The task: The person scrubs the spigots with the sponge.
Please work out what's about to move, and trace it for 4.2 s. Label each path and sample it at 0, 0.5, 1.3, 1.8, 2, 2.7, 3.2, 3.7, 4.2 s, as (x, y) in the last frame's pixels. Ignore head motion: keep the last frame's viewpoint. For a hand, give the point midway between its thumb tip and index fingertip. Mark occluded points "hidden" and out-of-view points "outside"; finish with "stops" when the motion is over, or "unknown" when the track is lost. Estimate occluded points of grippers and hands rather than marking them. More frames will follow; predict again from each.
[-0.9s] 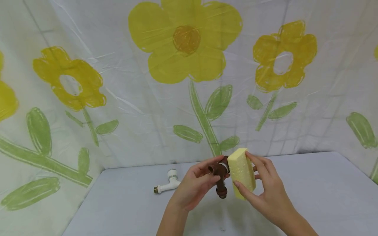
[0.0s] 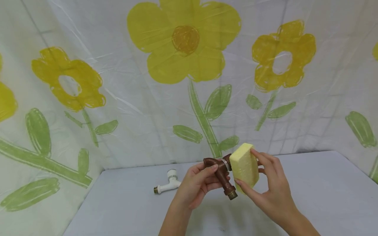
brown spigot: (221, 172) (216, 170) (213, 166) (214, 170) (214, 171) (218, 175) (217, 172) (212, 171) (209, 174)
yellow sponge: (244, 168) (241, 171) (239, 173) (242, 174) (243, 174) (246, 177) (248, 178) (246, 178) (243, 179)
left hand: (219, 166) (212, 165) (206, 162) (209, 164) (210, 165) (215, 172) (218, 173) (209, 173) (211, 176)
right hand: (243, 166) (238, 172) (236, 174) (237, 174) (238, 173) (240, 174) (240, 174) (237, 180) (234, 182)

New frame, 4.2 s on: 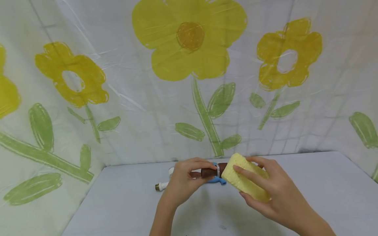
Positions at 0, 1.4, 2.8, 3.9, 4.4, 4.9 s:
brown spigot: (211, 172) (226, 187) (222, 168) (211, 157) (222, 163) (231, 173)
yellow sponge: (246, 178) (253, 189) hidden hidden (252, 171) (257, 168)
left hand: (213, 175) (219, 185) (218, 172) (207, 160) (219, 164) (229, 175)
right hand: (236, 181) (244, 179) unknown

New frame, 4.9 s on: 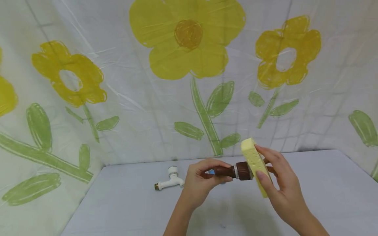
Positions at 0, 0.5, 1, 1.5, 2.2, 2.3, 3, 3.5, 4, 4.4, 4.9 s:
brown spigot: (230, 172) (222, 163) (228, 171) (229, 169) (233, 172) (234, 173) (234, 179) (237, 177) (243, 171) (247, 167) (248, 164)
yellow sponge: (256, 167) (252, 171) (256, 168) (259, 171) (262, 169) (262, 170) (261, 169) (268, 162) (281, 155) (281, 153) (288, 151)
left hand: (228, 173) (219, 163) (226, 171) (226, 168) (231, 169) (231, 169) (231, 171) (235, 162) (240, 168) (246, 166) (250, 164)
right hand: (254, 160) (250, 165) (251, 166) (258, 160) (259, 160) (258, 159) (257, 157) (264, 150) (277, 144) (277, 143) (285, 142)

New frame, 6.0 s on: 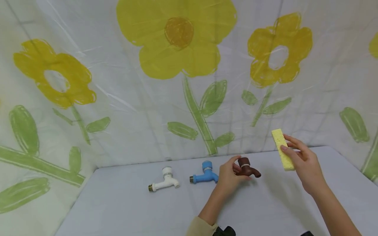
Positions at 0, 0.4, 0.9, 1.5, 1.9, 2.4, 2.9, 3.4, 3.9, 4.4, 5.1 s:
brown spigot: (246, 170) (246, 171) (248, 173) (248, 173) (249, 175) (246, 179) stops
yellow sponge: (283, 149) (283, 150) (285, 150) (284, 151) (283, 151) (274, 152) (259, 151) (246, 151) (246, 152) (245, 153) (244, 155)
left hand: (244, 167) (243, 168) (244, 172) (243, 172) (242, 172) (231, 167) (208, 167) (200, 172) (199, 179) (199, 177) (196, 177)
right hand: (279, 141) (280, 141) (282, 141) (281, 141) (279, 142) (270, 143) (254, 142) (242, 143) (242, 144) (242, 144) (240, 146)

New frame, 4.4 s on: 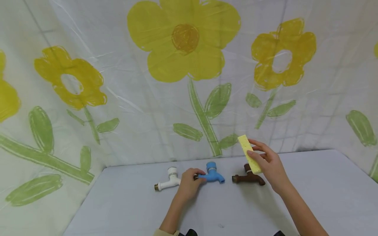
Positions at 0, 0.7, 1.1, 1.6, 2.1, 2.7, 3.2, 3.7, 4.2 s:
yellow sponge: (249, 154) (248, 156) (243, 159) (240, 165) (239, 163) (231, 161) (241, 154) (234, 156) (232, 157)
blue spigot: (211, 175) (212, 176) (213, 163) (215, 157) (215, 155) (212, 153) (218, 154) (214, 157) (213, 160)
left hand: (204, 177) (200, 178) (200, 168) (200, 164) (201, 162) (202, 161) (206, 164) stops
right hand: (246, 146) (244, 147) (238, 150) (233, 154) (230, 156) (223, 161) (234, 154) (227, 157) (225, 161)

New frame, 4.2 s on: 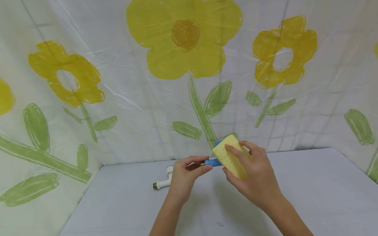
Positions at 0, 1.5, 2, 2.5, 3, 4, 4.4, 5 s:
yellow sponge: (232, 156) (224, 166) (226, 166) (222, 169) (223, 167) (229, 161) (231, 160) (239, 152)
blue spigot: (214, 159) (222, 147) (207, 157) (210, 169) (213, 171) (221, 177) (220, 178) (223, 181)
left hand: (208, 163) (203, 159) (202, 158) (202, 157) (207, 158) (213, 165) (217, 168) (224, 174)
right hand: (225, 160) (217, 174) (218, 169) (216, 164) (218, 158) (225, 152) (227, 151) (239, 144)

